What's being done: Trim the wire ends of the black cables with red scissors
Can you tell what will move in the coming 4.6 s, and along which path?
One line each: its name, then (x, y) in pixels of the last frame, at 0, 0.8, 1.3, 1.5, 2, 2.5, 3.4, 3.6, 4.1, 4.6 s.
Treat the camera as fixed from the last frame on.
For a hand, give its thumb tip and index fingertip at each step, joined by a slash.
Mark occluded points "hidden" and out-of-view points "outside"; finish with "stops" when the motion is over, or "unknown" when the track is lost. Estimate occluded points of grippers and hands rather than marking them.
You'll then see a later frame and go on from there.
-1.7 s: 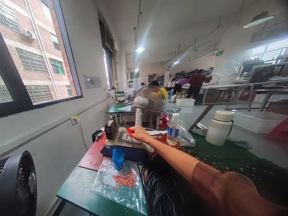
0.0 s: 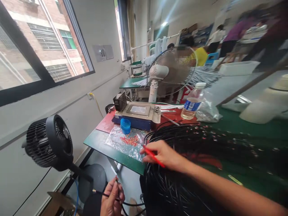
red-handled scissors: hidden hidden (127, 185) (128, 185) (129, 171) (131, 172) (130, 174) (130, 171) (129, 177) (130, 174)
black cable with stripped ends: (119, 200) (117, 204) (115, 205) (114, 206) (123, 199) (126, 198) stops
left hand: (117, 182)/(117, 178) (112, 181)/(111, 180) (112, 181)/(112, 181) (112, 180)/(112, 181) (122, 184)/(120, 180) (121, 184)/(123, 182) (121, 185)/(121, 184) (119, 185)/(121, 185) (120, 183)/(118, 182) (119, 183)/(120, 182)

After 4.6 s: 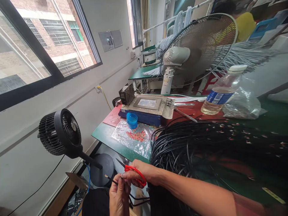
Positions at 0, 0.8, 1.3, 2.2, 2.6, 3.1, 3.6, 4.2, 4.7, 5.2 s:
red-handled scissors: (131, 171) (132, 168) (131, 168) (132, 169) (131, 168) (132, 170) (131, 168) (130, 168) (127, 190) (126, 193)
black cable with stripped ends: (126, 192) (126, 192) (126, 193) (127, 192) (127, 193) (127, 194) (126, 192) (124, 191) (120, 191) (120, 193)
left hand: (121, 178)/(123, 176) (122, 178)/(123, 178) (124, 177)/(124, 174) (122, 178)/(124, 177) (122, 177)/(124, 176) (123, 178)/(125, 179) (122, 177)/(124, 176) (118, 176)/(120, 174) (117, 178)/(116, 174) (117, 180)/(117, 175)
right hand: (123, 175)/(130, 183) (123, 172)/(131, 181) (123, 173)/(131, 182) (123, 173)/(132, 182) (123, 171)/(131, 181) (123, 174)/(131, 182) (123, 172)/(130, 181) (121, 173)/(131, 176) (122, 188)/(127, 189) (121, 191)/(123, 193)

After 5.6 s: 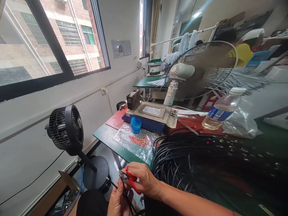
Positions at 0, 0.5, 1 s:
red-handled scissors: (130, 179) (130, 180) (127, 186)
right hand: (126, 178)/(130, 182) (126, 177)/(125, 179) (125, 180)/(125, 180)

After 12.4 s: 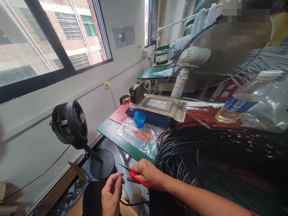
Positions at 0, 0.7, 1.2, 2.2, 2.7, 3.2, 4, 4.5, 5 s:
red-handled scissors: (135, 175) (139, 171) (141, 167) (139, 168) (139, 168) (140, 166) (137, 172) (137, 167) (138, 168)
black cable with stripped ends: (125, 203) (136, 202) (137, 197) (136, 196) (136, 196) (135, 196) (132, 192) (133, 195) (135, 195)
left hand: (122, 177)/(122, 175) (130, 178)/(131, 176) (131, 177)/(131, 175) (127, 176)/(128, 173) (126, 175)/(126, 171) (129, 175)/(127, 171) (123, 175)/(123, 171) (128, 174)/(127, 171) (128, 175)/(127, 172)
right hand: (128, 179)/(140, 183) (131, 176)/(140, 184) (132, 170)/(139, 180) (132, 172)/(137, 180) (132, 172)/(138, 181) (131, 169)/(138, 178) (128, 176)/(137, 178) (127, 171)/(134, 178) (129, 171)/(134, 179)

